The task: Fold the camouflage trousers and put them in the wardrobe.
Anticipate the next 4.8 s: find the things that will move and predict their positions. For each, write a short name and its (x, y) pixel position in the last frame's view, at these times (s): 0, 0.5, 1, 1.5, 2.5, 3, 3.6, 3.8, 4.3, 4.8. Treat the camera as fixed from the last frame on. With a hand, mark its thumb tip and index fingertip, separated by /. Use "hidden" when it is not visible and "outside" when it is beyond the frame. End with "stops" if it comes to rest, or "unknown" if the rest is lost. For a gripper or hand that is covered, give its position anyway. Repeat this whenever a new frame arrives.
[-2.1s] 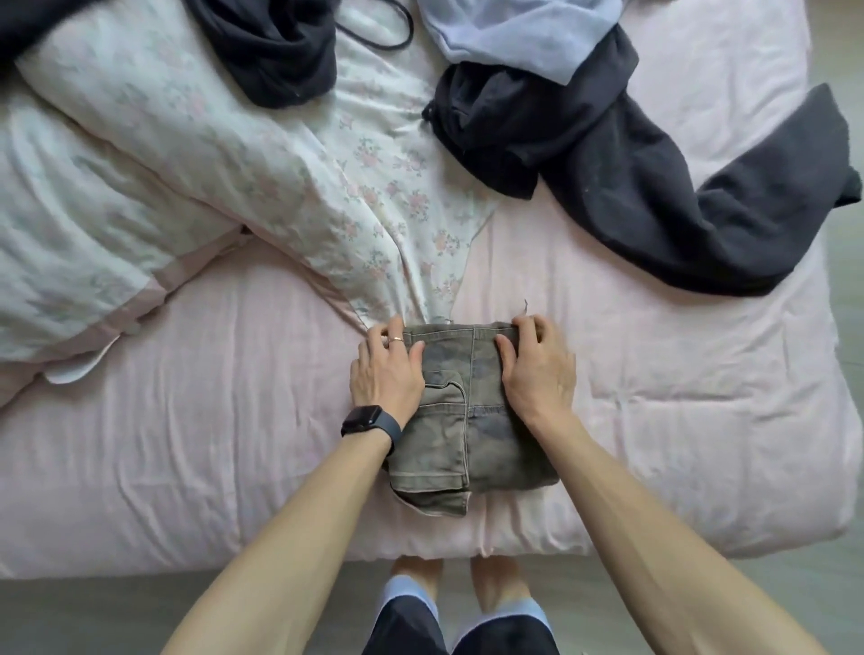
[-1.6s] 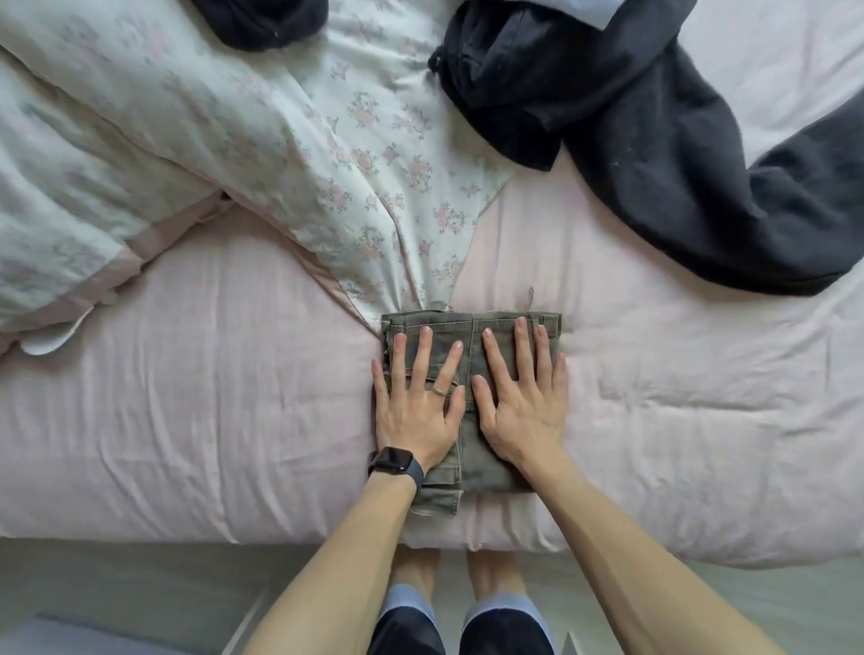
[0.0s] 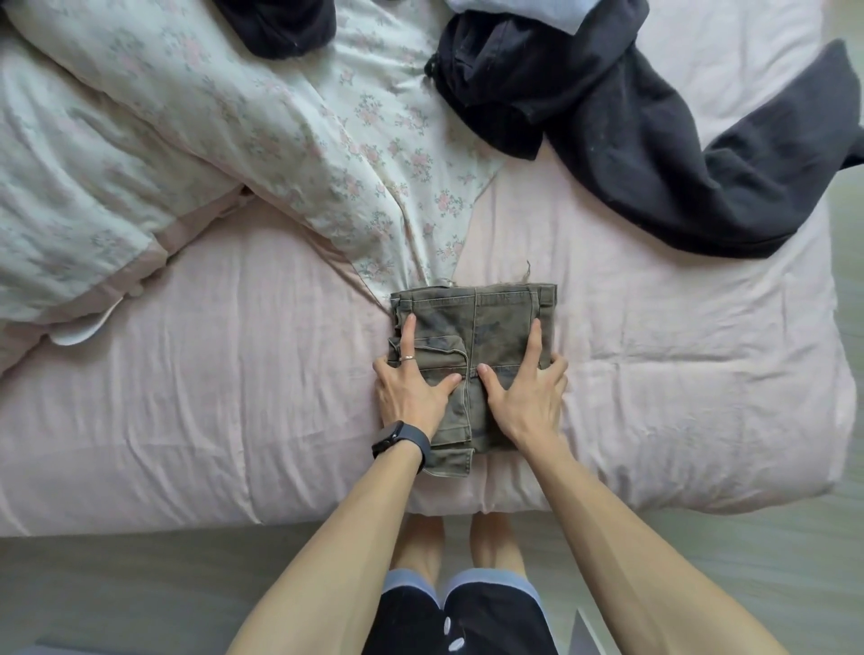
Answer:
camouflage trousers: (473, 374) (475, 375) (469, 353) hidden hidden hidden hidden hidden hidden hidden
left hand: (463, 373)/(409, 314) (461, 376)/(423, 319) (450, 356)/(402, 288) unknown
right hand: (481, 364)/(539, 321) (490, 369)/(534, 328) (485, 349)/(527, 281) unknown

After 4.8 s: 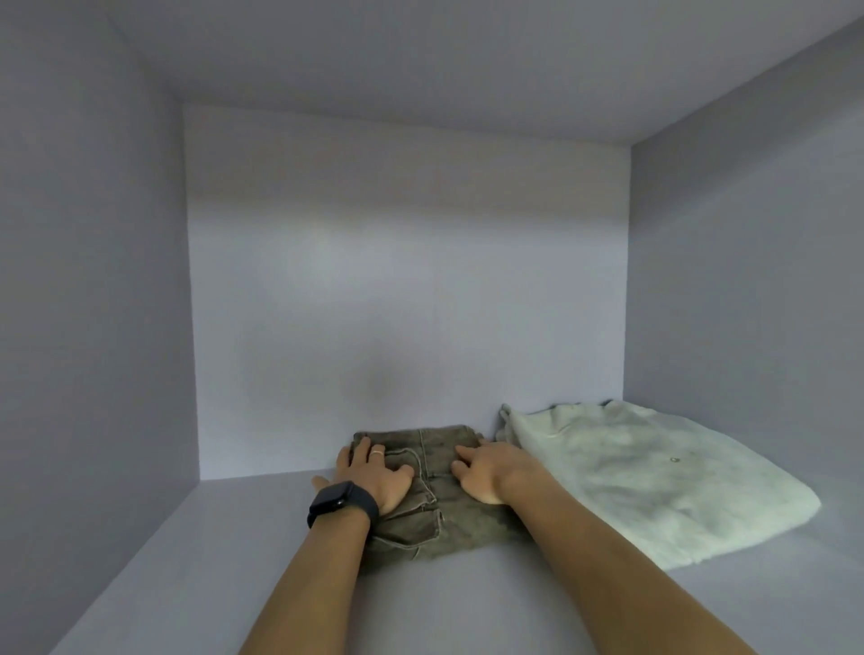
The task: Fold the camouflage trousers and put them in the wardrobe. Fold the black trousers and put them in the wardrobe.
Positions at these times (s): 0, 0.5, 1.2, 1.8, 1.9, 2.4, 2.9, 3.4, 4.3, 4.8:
camouflage trousers: (432, 493) (418, 528) hidden hidden hidden hidden hidden hidden hidden hidden
left hand: (408, 463)/(381, 443) (630, 550)/(610, 497) unknown
right hand: (454, 456)/(458, 446) outside/(771, 618) unknown

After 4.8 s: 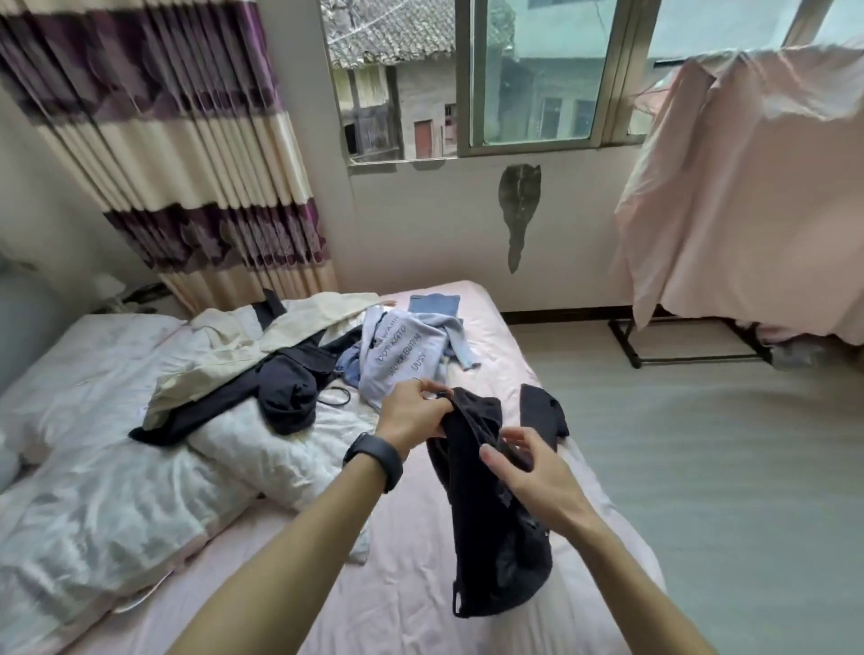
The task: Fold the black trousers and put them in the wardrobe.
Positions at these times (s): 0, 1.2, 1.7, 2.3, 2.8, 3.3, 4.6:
black trousers: (493, 506) (461, 479) (480, 286) (365, 289) (309, 392) (307, 415) (389, 289)
left hand: (447, 408)/(454, 398) (389, 428)/(377, 421) (363, 161)/(338, 163) (251, 107)/(245, 105) (258, 205)/(263, 193) (191, 234)/(194, 224) (211, 63)/(207, 72)
right hand: (480, 449)/(495, 438) (541, 493)/(548, 493) (600, 145)/(625, 133) (547, 127)/(541, 115) (390, 316)/(404, 296) (402, 315)/(399, 315) (478, 54)/(505, 49)

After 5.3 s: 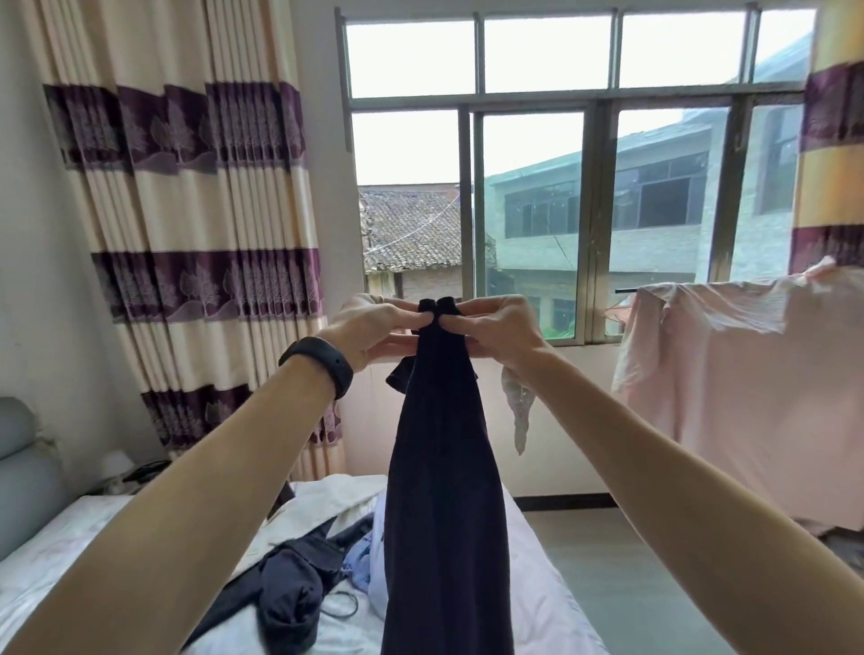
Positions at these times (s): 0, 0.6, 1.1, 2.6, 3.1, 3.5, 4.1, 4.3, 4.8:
black trousers: (445, 500) (427, 519) (398, 497) outside outside (415, 633) outside stops
left hand: (434, 319)/(431, 316) (444, 332)/(419, 329) (355, 330)/(355, 321) (279, 402)/(270, 384) (350, 518)/(350, 510) (375, 508)/(376, 503) (396, 647)/(399, 634) outside outside
right hand: (438, 324)/(445, 315) (464, 308)/(432, 333) (453, 419)/(469, 376) (489, 403)/(497, 415) (447, 511)/(451, 513) (441, 507)/(450, 514) outside outside outside

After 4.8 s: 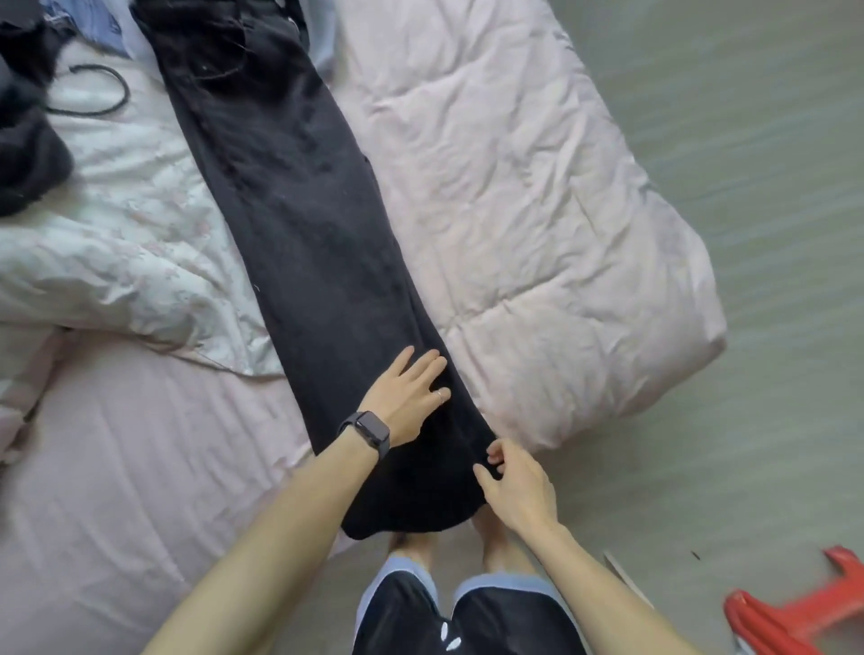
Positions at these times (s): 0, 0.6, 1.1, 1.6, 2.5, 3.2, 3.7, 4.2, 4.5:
black trousers: (331, 270) (336, 294) (345, 300) (357, 306) (386, 369) (370, 405) (376, 461) (356, 457) (378, 529)
left hand: (421, 402)/(445, 383) (450, 423)/(456, 409) (477, 425)/(483, 422) (392, 512)/(352, 495) (399, 578)/(400, 573) outside outside outside outside
right hand: (476, 465)/(485, 453) (476, 492)/(480, 469) (516, 478)/(523, 484) (505, 491)/(511, 466) (520, 542)/(526, 538) (570, 624)/(576, 642) outside outside outside

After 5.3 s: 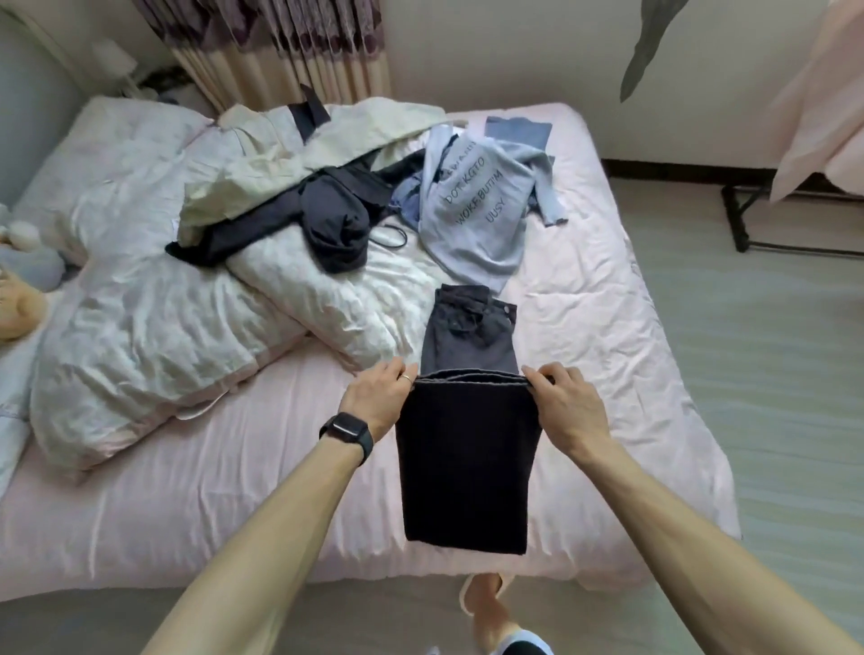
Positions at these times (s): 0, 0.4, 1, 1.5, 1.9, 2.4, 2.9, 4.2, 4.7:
black trousers: (467, 432) (467, 378) (469, 369) (472, 359) (470, 375) (470, 369) (470, 366) (482, 369) (478, 374)
left hand: (401, 387)/(413, 366) (429, 304)/(435, 302) (435, 303)/(437, 298) (446, 296)/(439, 278) (451, 332)/(453, 310) (451, 397)/(452, 373) (460, 461)/(457, 430) (454, 372)/(469, 352) (445, 340)/(456, 328)
right hand: (540, 396)/(528, 371) (519, 311)/(516, 312) (517, 317)/(515, 305) (504, 308)/(519, 292) (484, 338)/(490, 315) (475, 404)/(479, 380) (472, 457)/(483, 424) (531, 398)/(512, 368) (516, 360)/(507, 337)

